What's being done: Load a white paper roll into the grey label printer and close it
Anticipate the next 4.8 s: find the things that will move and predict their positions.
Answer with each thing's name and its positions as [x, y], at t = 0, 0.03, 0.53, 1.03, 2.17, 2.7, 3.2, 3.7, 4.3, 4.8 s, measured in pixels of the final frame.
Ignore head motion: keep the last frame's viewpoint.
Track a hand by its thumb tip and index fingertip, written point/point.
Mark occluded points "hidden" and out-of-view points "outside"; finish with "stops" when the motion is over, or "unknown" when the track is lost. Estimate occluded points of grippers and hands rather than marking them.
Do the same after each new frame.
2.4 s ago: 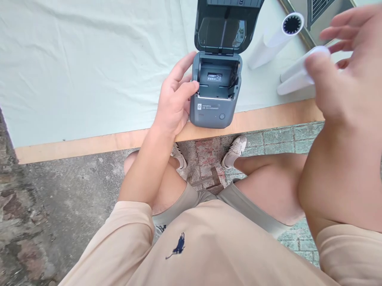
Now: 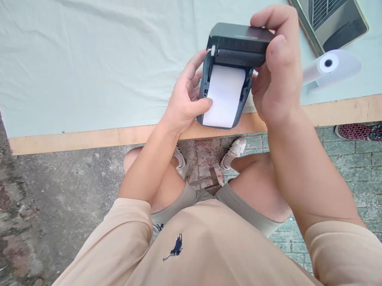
grey label printer: [229, 79] [229, 79] [224, 87] [226, 85] [227, 77] stops
white paper roll with wide black core: [225, 89] [225, 89] [220, 111] [224, 111] [228, 86] [300, 26] [264, 50] [266, 52] stops
left hand: [214, 100]/[210, 53] [214, 101]/[211, 53] [216, 85]/[212, 49] [201, 70]/[203, 47] [213, 80]/[208, 47] [210, 75]/[207, 49] stops
right hand: [276, 43]/[243, 29] [275, 44]/[242, 34] [228, 93]/[230, 54] [235, 91]/[233, 49] [233, 78]/[224, 72] [305, 22]/[288, 13] [253, 71]/[264, 39] [318, 81]/[363, 25] [288, 87]/[317, 53] [343, 47]/[359, 18]

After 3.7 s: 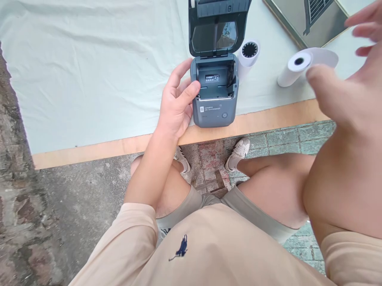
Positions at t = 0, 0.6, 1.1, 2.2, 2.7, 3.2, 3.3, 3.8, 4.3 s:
grey label printer: [215, 83] [215, 82] [215, 83] [214, 84] [215, 83] [217, 84] [216, 91] stops
white paper roll with narrow core: [295, 68] [301, 65] hidden [214, 96] [217, 95] [216, 96] [215, 112] [214, 115] [217, 113]
left hand: [197, 82]/[195, 61] [199, 83]/[195, 60] [198, 82]/[194, 60] [198, 90]/[194, 61] [203, 110]/[196, 61] [209, 117]/[198, 61] [210, 118]/[198, 60] [204, 101]/[197, 64] [194, 90]/[197, 63]
right hand: [307, 78]/[343, 21] [280, 86]/[304, 51] [308, 51]/[327, 21] [211, 118]/[219, 101] unknown

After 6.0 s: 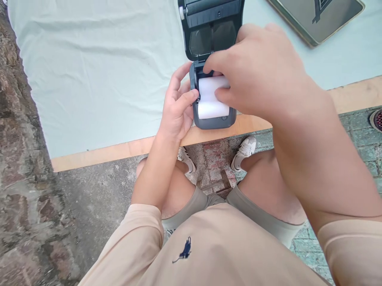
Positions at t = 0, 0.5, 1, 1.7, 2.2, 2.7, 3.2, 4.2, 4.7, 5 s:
white paper roll with wide black core: [246, 78] [246, 78] [246, 78] [258, 50] hidden [238, 104] [217, 104] [215, 95] [217, 117] [217, 115]
white paper roll with narrow core: [213, 94] [338, 7] [275, 45] stops
left hand: [198, 91]/[192, 65] [200, 91]/[193, 65] [199, 91]/[194, 65] [199, 89]/[193, 64] [198, 87]/[193, 64] [198, 90]/[193, 65] [197, 85]/[194, 60] [203, 108]/[193, 60] [200, 110]/[194, 62] [200, 99]/[192, 66]
right hand: [226, 84]/[214, 79] outside [283, 57]/[294, 4] [265, 62]/[266, 52] [343, 11]/[292, 47] [237, 97]/[233, 73] [222, 102]/[207, 92] [234, 80]/[245, 15] unknown

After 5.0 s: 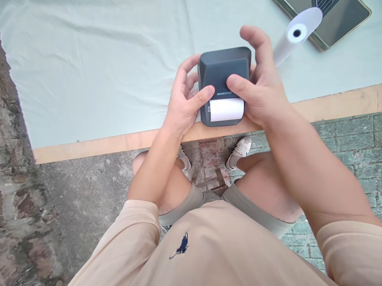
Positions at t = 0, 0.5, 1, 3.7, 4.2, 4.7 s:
grey label printer: [224, 86] [225, 84] [187, 121] [229, 62] [230, 68] [232, 67]
white paper roll with wide black core: [227, 110] [229, 107] [209, 139] [231, 68] [235, 74] [236, 75]
left hand: [209, 92]/[201, 58] [196, 78]/[198, 51] [177, 77]/[183, 59] [203, 65]/[225, 68] [223, 82]/[226, 74] [225, 83]/[227, 71]
right hand: [230, 84]/[241, 34] [240, 70]/[236, 34] [211, 87]/[201, 82] outside [244, 74]/[230, 57] [242, 75]/[235, 54]

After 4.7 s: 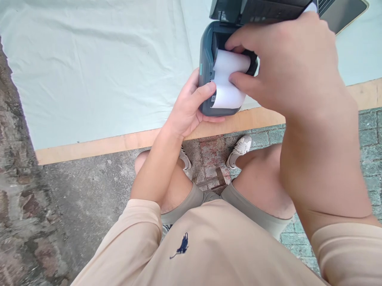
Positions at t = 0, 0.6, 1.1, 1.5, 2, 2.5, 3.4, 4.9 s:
grey label printer: [226, 65] [207, 60] [209, 56] [210, 57] [210, 60] [217, 59] [220, 64] [229, 62]
white paper roll with wide black core: [230, 73] [300, 45] [305, 66] [313, 61] stops
white paper roll with narrow core: [282, 39] [282, 39] [282, 39] [282, 39] [292, 24] [271, 42] [235, 74] [224, 97]
left hand: [220, 81]/[222, 69] [188, 66]/[213, 69] [193, 61]/[216, 65] [195, 64]/[217, 65] [195, 66]/[217, 67] [201, 68]/[215, 70] [218, 82]/[221, 75] [221, 91]/[217, 74]
right hand: [237, 73]/[230, 53] [291, 60]/[290, 40] [302, 89]/[313, 48] [285, 58]/[305, 28] [282, 53]/[292, 30] unknown

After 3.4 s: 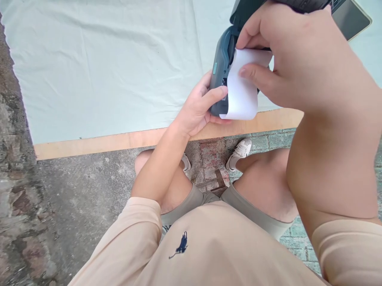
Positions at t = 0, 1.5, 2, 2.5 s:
grey label printer: [233, 68] [242, 66] [240, 70] [232, 73]
white paper roll with narrow core: [246, 78] [235, 99] [234, 106] [226, 111]
left hand: [230, 84]/[231, 78] [232, 94]/[228, 77] [225, 69]/[234, 62] [198, 58]/[235, 60]
right hand: [248, 72]/[235, 50] [286, 7]/[254, 13] [240, 77]/[255, 27] [244, 85]/[260, 5]

